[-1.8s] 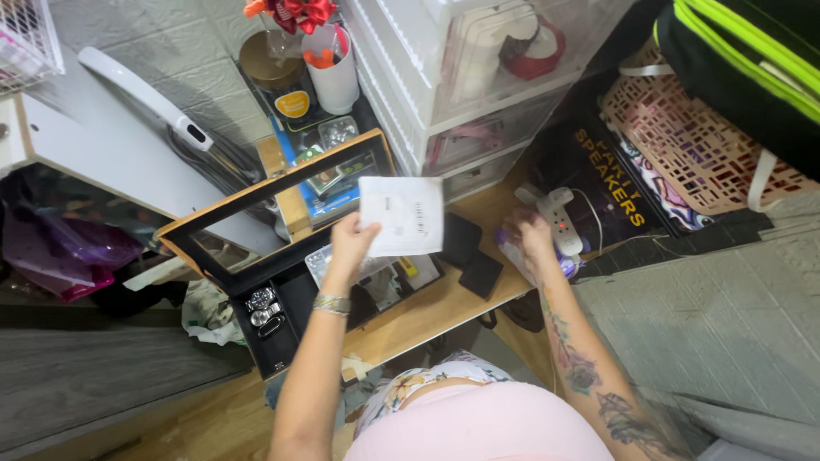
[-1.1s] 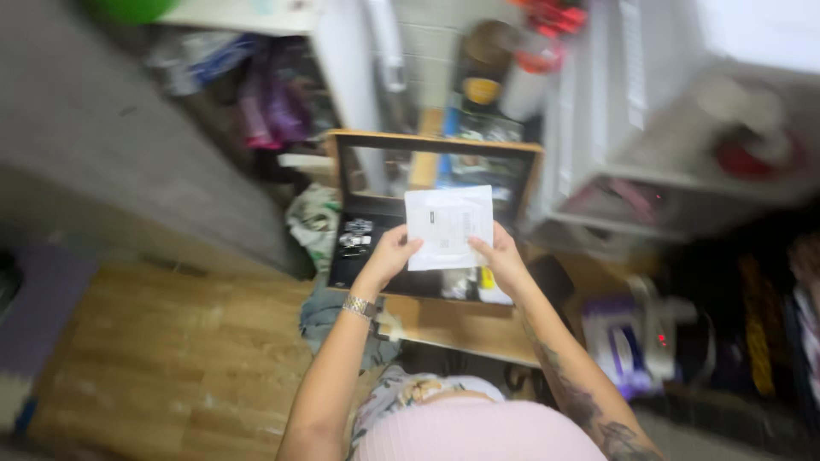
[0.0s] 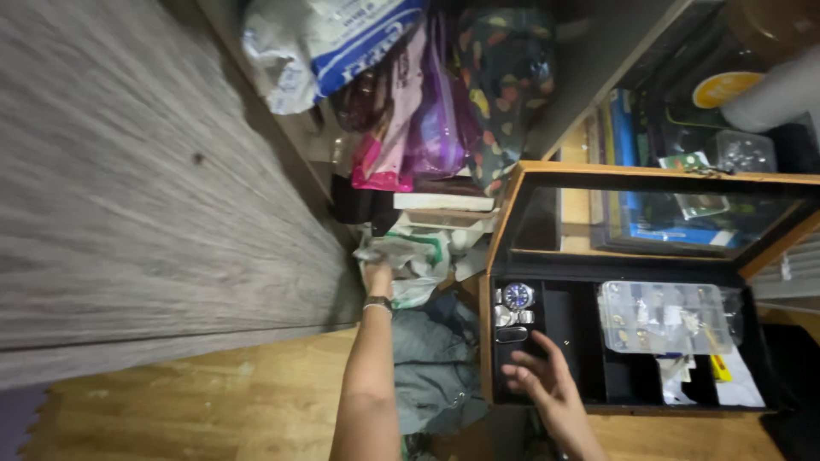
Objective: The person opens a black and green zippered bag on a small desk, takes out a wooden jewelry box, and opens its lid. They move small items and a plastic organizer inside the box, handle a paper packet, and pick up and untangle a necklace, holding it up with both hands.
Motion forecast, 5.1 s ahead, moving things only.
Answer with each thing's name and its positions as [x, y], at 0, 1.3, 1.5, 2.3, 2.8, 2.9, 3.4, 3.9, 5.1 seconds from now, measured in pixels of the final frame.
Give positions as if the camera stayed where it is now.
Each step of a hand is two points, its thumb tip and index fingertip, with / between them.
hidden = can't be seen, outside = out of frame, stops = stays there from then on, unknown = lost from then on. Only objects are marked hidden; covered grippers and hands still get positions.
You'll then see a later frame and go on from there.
clear plastic organizer: [664, 318] [664, 318] [664, 318] [664, 318] [651, 330] [644, 330] [667, 337] stops
small clear plastic pouch: hidden hidden hidden [720, 339] [735, 319] [729, 321] [724, 345] [710, 352] [678, 344]
left hand: [385, 250]/[380, 255] [653, 339]/[652, 305] [634, 334]/[636, 309] [706, 339]/[697, 338] [582, 316]/[575, 309] [574, 324]/[562, 309] [625, 334]/[635, 306] [613, 332]/[613, 309] [582, 330]/[580, 322]
right hand: [524, 371]/[535, 336] [814, 453]/[804, 408] outside/[815, 415] [751, 356]/[734, 349] [747, 332]/[743, 332] [742, 334]/[737, 335] [727, 346]/[722, 346] [719, 348]/[712, 348] [676, 339]/[669, 336]

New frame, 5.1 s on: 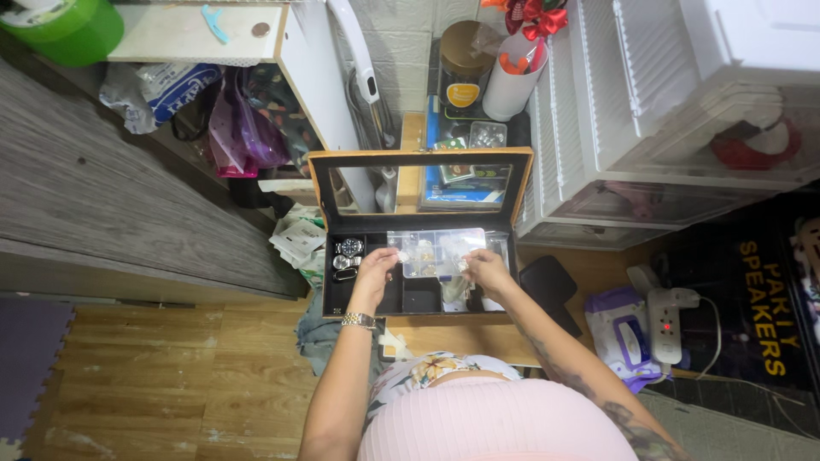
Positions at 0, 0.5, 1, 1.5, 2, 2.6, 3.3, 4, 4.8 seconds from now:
small clear plastic pouch: [466, 260] [439, 233] [459, 221] [471, 202] [492, 221] [498, 223] [493, 228] [485, 224] [486, 224]
left hand: [396, 258]/[396, 252] [433, 242]/[434, 238] [451, 221]/[449, 223] [465, 213]/[464, 213] [480, 212]/[480, 189] [493, 220]/[503, 205] [493, 221]/[496, 210] [482, 216]/[481, 209] [482, 215]/[485, 208]
right hand: [464, 257]/[461, 256] [445, 234]/[440, 231] [473, 226]/[465, 227] [492, 208]/[492, 203] [496, 210]/[485, 218] [504, 214]/[494, 217] [498, 222]/[493, 229] [496, 211]/[489, 219] [493, 214]/[490, 221]

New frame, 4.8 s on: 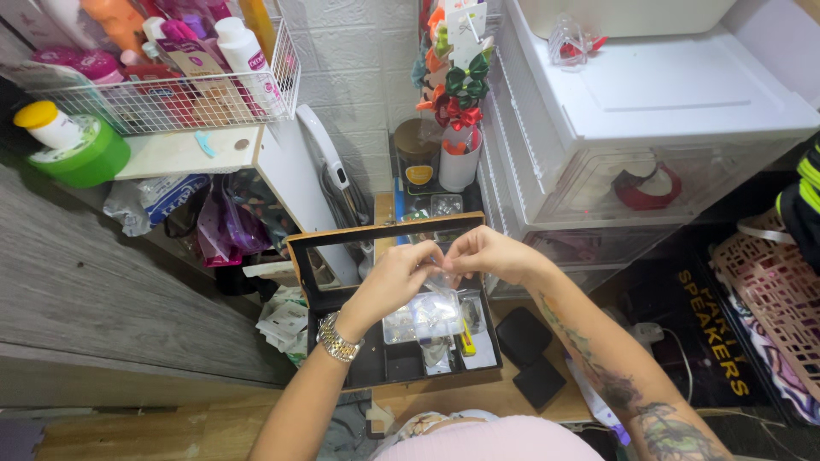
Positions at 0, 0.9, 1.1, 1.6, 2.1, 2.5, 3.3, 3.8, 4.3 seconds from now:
small clear plastic pouch: [443, 275] [439, 249] [436, 239] [436, 240] [437, 245] [441, 243] [431, 245] [432, 254] [436, 262]
left hand: [436, 268]/[438, 261] [428, 252]/[423, 252] [439, 251]/[429, 253] [435, 246]/[428, 249] [433, 247]/[427, 253] [432, 250]/[437, 244] [424, 262]/[428, 255] [424, 268]/[433, 255] [430, 271]/[436, 261]
right hand: [449, 267]/[448, 273] [451, 245]/[464, 231] [439, 251]/[439, 248] [441, 244]/[449, 255] [442, 244]/[452, 255] [442, 244]/[456, 257] [448, 239]/[440, 238] [446, 252]/[442, 251] [450, 251]/[438, 254]

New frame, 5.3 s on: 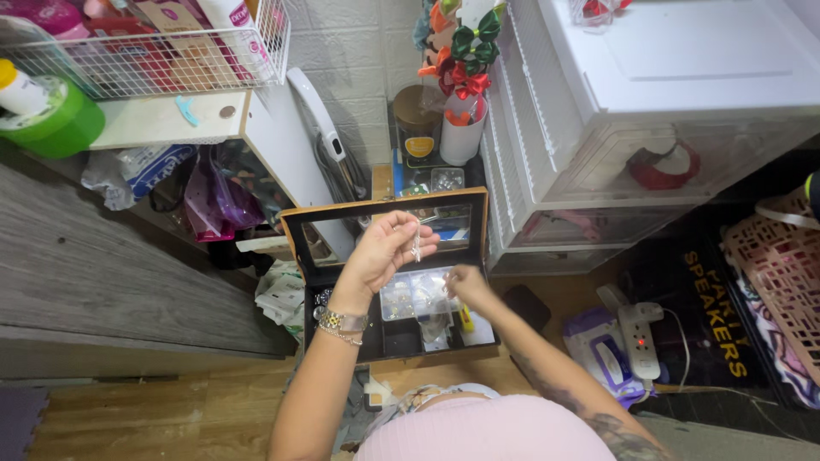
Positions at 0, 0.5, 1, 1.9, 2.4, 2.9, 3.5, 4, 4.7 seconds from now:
thin silver necklace: [416, 246] [416, 239] [424, 234] [414, 239] [414, 236] [424, 228] [428, 231] stops
left hand: [412, 221]/[417, 224] [411, 221]/[414, 220] [416, 215]/[420, 214] [374, 185]/[427, 187] [349, 176]/[406, 175] [338, 183]/[394, 183] [337, 194]/[392, 194] [332, 196]/[388, 195] [337, 210]/[390, 211]
right hand: [447, 280]/[446, 281] [436, 237]/[425, 233] [436, 247]/[426, 231] [429, 254]/[411, 240] [456, 233]/[450, 249] [493, 208]/[468, 226] [513, 197]/[467, 217] stops

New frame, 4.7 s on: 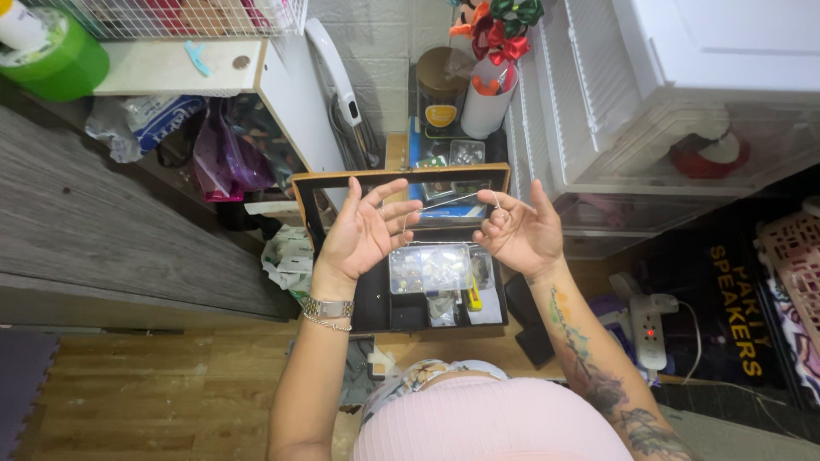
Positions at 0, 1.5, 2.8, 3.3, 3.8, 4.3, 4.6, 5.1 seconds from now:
thin silver necklace: [448, 210] [452, 215] [454, 227] [448, 223] [446, 226] [439, 227] stops
left hand: [351, 178]/[405, 183] [380, 191]/[415, 220] [389, 203]/[421, 204] [391, 205]/[416, 207] [385, 202]/[410, 207] [381, 201]/[407, 206] [378, 200]/[404, 201] [378, 196]/[405, 197]
right hand: [539, 180]/[483, 193] [526, 185]/[482, 205] [534, 181]/[488, 193] [534, 183]/[485, 189] [538, 184]/[486, 191] [525, 191]/[480, 195] [490, 227]/[475, 200] [489, 232]/[471, 207]

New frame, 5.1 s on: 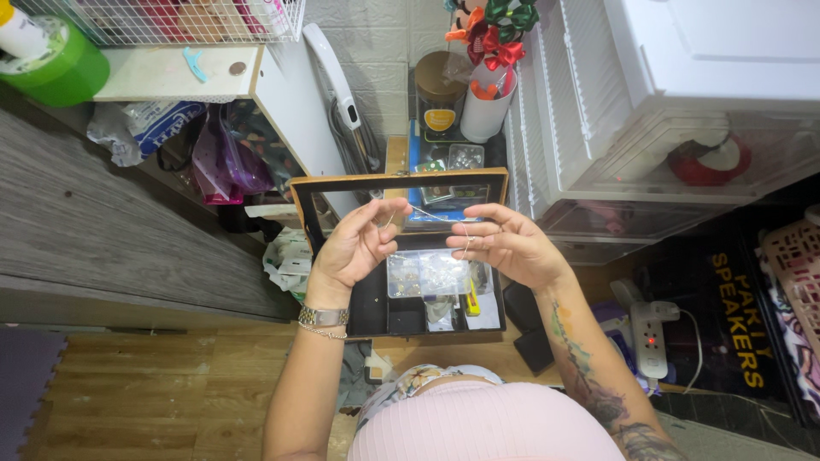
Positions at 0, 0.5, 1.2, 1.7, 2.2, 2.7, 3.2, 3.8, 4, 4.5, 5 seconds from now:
thin silver necklace: [433, 229] [433, 230] [439, 238] [444, 247] [452, 243] [456, 246] [444, 249] [446, 249] [445, 249] [445, 243] [445, 238]
left hand: [373, 201]/[401, 202] [376, 200]/[405, 201] [403, 212]/[424, 215] [435, 240]/[445, 239] [441, 240]/[448, 226] [442, 244]/[451, 230] [430, 247]/[443, 234] [435, 248]/[443, 259] [438, 245]/[444, 259] [442, 243]/[441, 257] [435, 223]/[444, 257]
right hand: [484, 238]/[467, 213] [479, 242]/[464, 217] [466, 251]/[455, 226] [464, 241]/[449, 222] [483, 234]/[456, 211] [492, 239]/[462, 213] [491, 246]/[465, 217] [471, 251]/[459, 229] [469, 251]/[458, 231] [457, 254]/[452, 237] [458, 251]/[451, 231]

